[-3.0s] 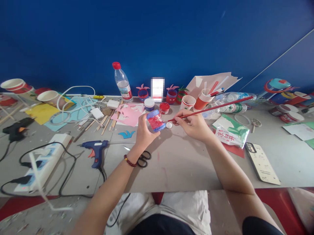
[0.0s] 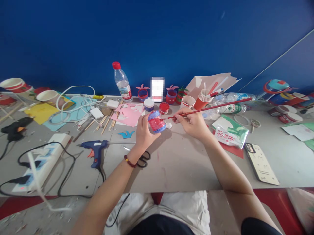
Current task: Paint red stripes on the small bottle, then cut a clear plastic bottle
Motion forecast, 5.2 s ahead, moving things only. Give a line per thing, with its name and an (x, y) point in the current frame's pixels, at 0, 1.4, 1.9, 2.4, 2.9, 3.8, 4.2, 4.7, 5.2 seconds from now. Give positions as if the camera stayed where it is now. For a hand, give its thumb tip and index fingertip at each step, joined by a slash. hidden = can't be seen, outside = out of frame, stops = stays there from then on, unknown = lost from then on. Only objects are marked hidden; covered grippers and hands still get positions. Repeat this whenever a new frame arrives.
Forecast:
long red paintbrush: (206, 109) (206, 112) (211, 109) (207, 109) (210, 106) (214, 117) (216, 111) (215, 114) (215, 113)

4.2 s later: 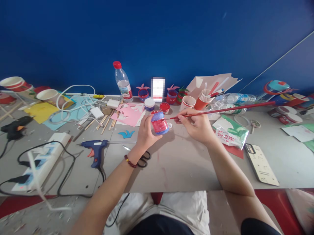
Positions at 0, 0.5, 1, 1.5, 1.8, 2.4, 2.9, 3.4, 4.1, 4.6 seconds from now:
long red paintbrush: (217, 111) (216, 115) (217, 114) (213, 112) (213, 118) (224, 97) (188, 83) (180, 90) stops
right hand: (179, 116)/(177, 120) (178, 118)/(177, 121) (177, 119)/(175, 122) (179, 115)/(178, 118) (176, 120)/(175, 123) (184, 101)/(182, 103) (174, 91)/(171, 94) (170, 96)/(168, 99) stops

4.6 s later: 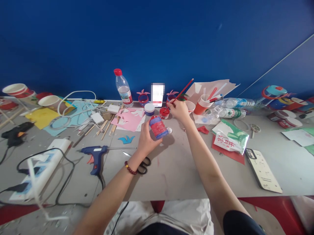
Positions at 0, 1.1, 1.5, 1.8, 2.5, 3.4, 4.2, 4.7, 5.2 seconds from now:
long red paintbrush: (180, 95) (179, 96) (179, 99) (184, 93) (195, 98) (192, 110) (193, 110) (190, 112) (196, 109)
right hand: (169, 104)/(167, 106) (168, 105)/(167, 108) (169, 104)/(166, 107) (171, 103)/(170, 107) (181, 98)/(181, 104) (173, 116)/(173, 119) (172, 116)/(173, 119) (169, 119)/(170, 122) (174, 115)/(176, 118)

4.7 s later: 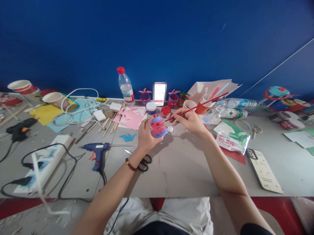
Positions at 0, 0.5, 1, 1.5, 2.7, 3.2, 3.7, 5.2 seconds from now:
long red paintbrush: (193, 109) (200, 106) (197, 107) (198, 107) (202, 110) (205, 107) (203, 113) (207, 109)
right hand: (172, 115)/(173, 119) (178, 111)/(179, 115) (176, 112)/(177, 116) (178, 113)/(177, 116) (173, 119)/(172, 124) (179, 115)/(179, 120) (174, 122)/(171, 126) (178, 119)/(177, 125)

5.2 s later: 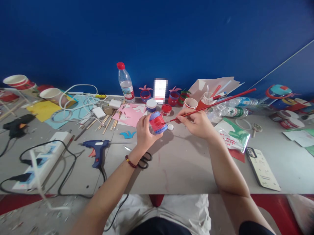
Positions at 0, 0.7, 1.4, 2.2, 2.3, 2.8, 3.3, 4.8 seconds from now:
long red paintbrush: (209, 106) (208, 111) (206, 108) (202, 111) (205, 111) (212, 106) (211, 112) (216, 112)
right hand: (179, 116)/(178, 123) (174, 122)/(172, 126) (178, 117)/(177, 122) (172, 122)/(171, 126) (175, 120)/(173, 125) (181, 115)/(180, 121) (176, 120)/(174, 125) (178, 121)/(175, 125)

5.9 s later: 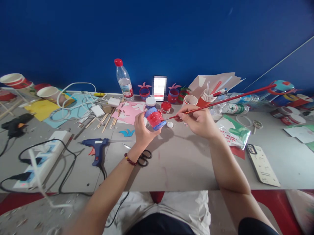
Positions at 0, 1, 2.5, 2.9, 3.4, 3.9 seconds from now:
long red paintbrush: (217, 102) (218, 102) (214, 102) (205, 107) (214, 103) (207, 109)
left hand: (161, 125)/(147, 112) (160, 125)/(146, 112) (160, 130)/(152, 110) (161, 130)/(155, 112) stops
right hand: (179, 114)/(179, 120) (181, 112)/(181, 117) (179, 110)/(178, 114) (173, 115)/(170, 119) (178, 112)/(177, 115) (173, 117)/(170, 120)

